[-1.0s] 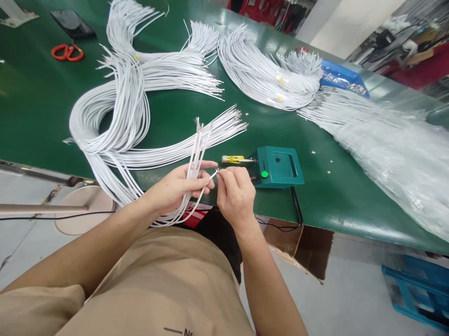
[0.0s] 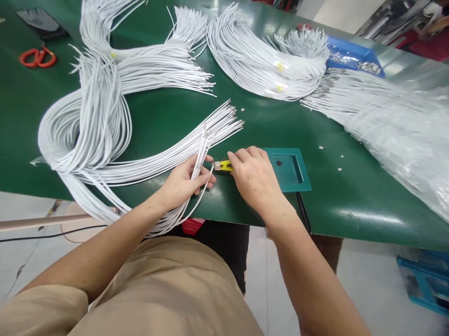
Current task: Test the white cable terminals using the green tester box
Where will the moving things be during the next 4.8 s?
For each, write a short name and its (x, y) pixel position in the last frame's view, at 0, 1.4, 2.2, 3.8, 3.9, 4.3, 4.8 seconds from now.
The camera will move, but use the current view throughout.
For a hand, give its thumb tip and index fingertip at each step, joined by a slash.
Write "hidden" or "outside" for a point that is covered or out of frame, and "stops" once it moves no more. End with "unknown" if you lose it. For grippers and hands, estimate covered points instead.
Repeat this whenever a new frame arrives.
small bunch of white cables: (192, 185) (186, 191) (194, 178) hidden hidden hidden (169, 252)
right hand: (235, 166)/(229, 158) (214, 169)/(211, 166) (241, 163)/(236, 164) unknown

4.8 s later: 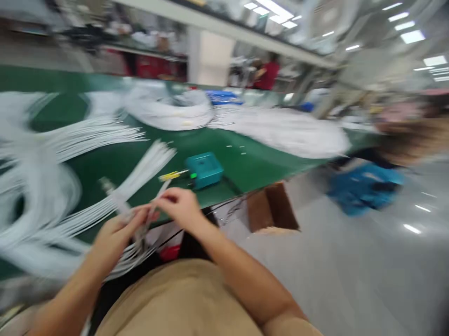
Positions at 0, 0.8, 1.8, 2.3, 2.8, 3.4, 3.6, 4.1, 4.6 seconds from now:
small bunch of white cables: (137, 229) (126, 215) hidden hidden (137, 218) (130, 212) (130, 211) (139, 196) (145, 195)
right hand: (148, 204)/(153, 209) (140, 195)/(143, 198) unknown

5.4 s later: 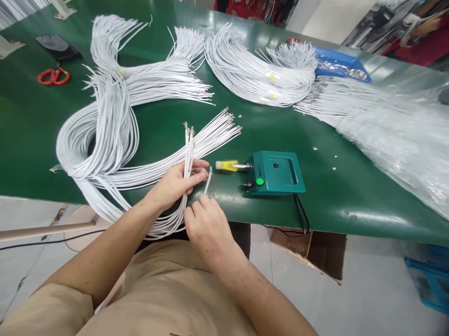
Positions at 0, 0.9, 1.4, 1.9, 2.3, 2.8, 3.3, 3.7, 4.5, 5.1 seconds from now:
small bunch of white cables: (185, 189) (174, 196) (174, 199) (173, 202) (173, 207) (173, 204) (171, 204) (174, 202) (190, 182) (196, 180)
left hand: (207, 174)/(208, 166) (193, 189)/(190, 177) (194, 192)/(186, 182) (193, 191)/(195, 194) (194, 195)/(194, 203) (192, 192)/(193, 197) (190, 192)/(189, 191) (192, 192)/(193, 180) (212, 173)/(211, 160) (217, 171)/(215, 160)
right hand: (190, 216)/(190, 223) (195, 190)/(196, 191) (207, 172)/(204, 174) (197, 183)/(198, 191) (197, 174)/(196, 187) (201, 181)/(195, 181) (197, 188)/(197, 189) (197, 185)/(194, 187) (238, 165)/(237, 167) (242, 165)/(237, 166)

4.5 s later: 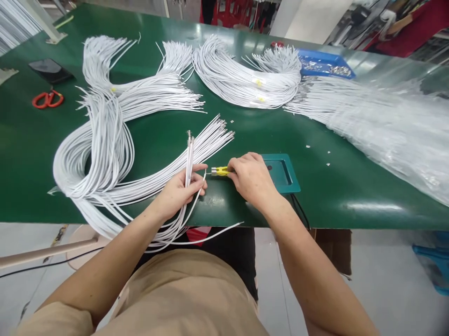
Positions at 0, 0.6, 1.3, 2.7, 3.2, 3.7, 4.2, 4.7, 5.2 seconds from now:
small bunch of white cables: (187, 191) (193, 189) (181, 199) (172, 214) (169, 219) (167, 221) (170, 219) (174, 212) (191, 192)
left hand: (207, 180)/(206, 167) (213, 177)/(211, 167) (201, 184)/(203, 178) (195, 202)/(190, 181) (193, 205)/(188, 187) (190, 207)/(192, 180) (191, 206)/(198, 190) (196, 200)/(199, 186) (213, 177)/(211, 167)
right hand: (232, 170)/(232, 172) (236, 170)/(232, 171) (181, 226)/(184, 229) (189, 193)/(190, 196) (199, 186)/(190, 195) (195, 197)/(190, 198) (197, 199)/(197, 204) (202, 193)/(199, 202) (231, 172)/(230, 174)

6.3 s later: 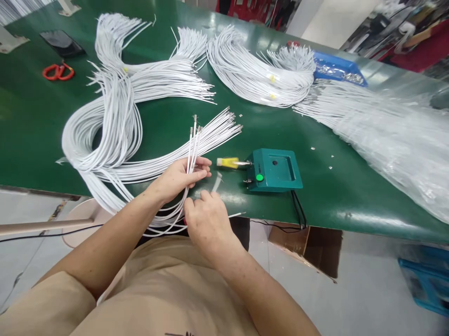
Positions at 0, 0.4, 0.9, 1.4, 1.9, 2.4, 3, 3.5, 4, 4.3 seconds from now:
small bunch of white cables: (187, 185) (182, 191) (175, 198) (175, 205) (174, 207) (174, 206) (172, 203) (180, 197) (193, 179) (196, 177)
left hand: (209, 172)/(210, 165) (198, 181)/(201, 172) (194, 190)/(191, 180) (200, 199)/(186, 192) (199, 196)/(182, 196) (195, 195)/(180, 194) (190, 191)/(176, 192) (200, 189)/(207, 173) (219, 169)/(218, 156) (217, 167)/(216, 154)
right hand: (191, 207)/(190, 211) (186, 190)/(188, 194) (192, 191)/(194, 197) (199, 184)/(199, 186) (210, 183)/(204, 175) (202, 189)/(202, 183) (213, 179)/(205, 176) (206, 183)/(202, 190) (239, 162)/(235, 163) (243, 161)/(237, 164)

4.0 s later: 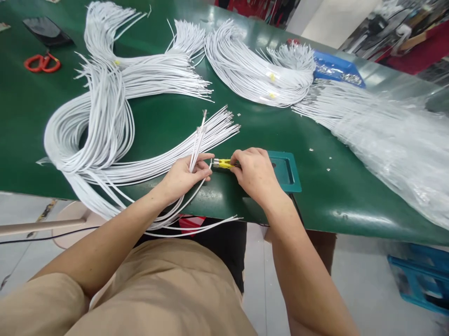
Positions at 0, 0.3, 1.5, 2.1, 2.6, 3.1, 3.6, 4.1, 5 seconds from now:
small bunch of white cables: (188, 181) (192, 179) (174, 191) (166, 202) (169, 208) (165, 210) (164, 207) (174, 202) (194, 182)
left hand: (215, 171)/(214, 157) (213, 169)/(213, 155) (194, 172)/(199, 175) (184, 184)/(192, 189) (197, 194)/(183, 188) (194, 196)/(177, 194) (191, 193)/(181, 188) (199, 189)/(206, 172) (211, 171)/(215, 158)
right hand: (236, 164)/(232, 165) (240, 163)/(234, 166) (187, 193)/(187, 201) (197, 168)/(196, 174) (195, 178)/(195, 180) (203, 168)/(191, 176) (201, 179)/(194, 179) (207, 177)/(201, 185) (239, 165)/(234, 166)

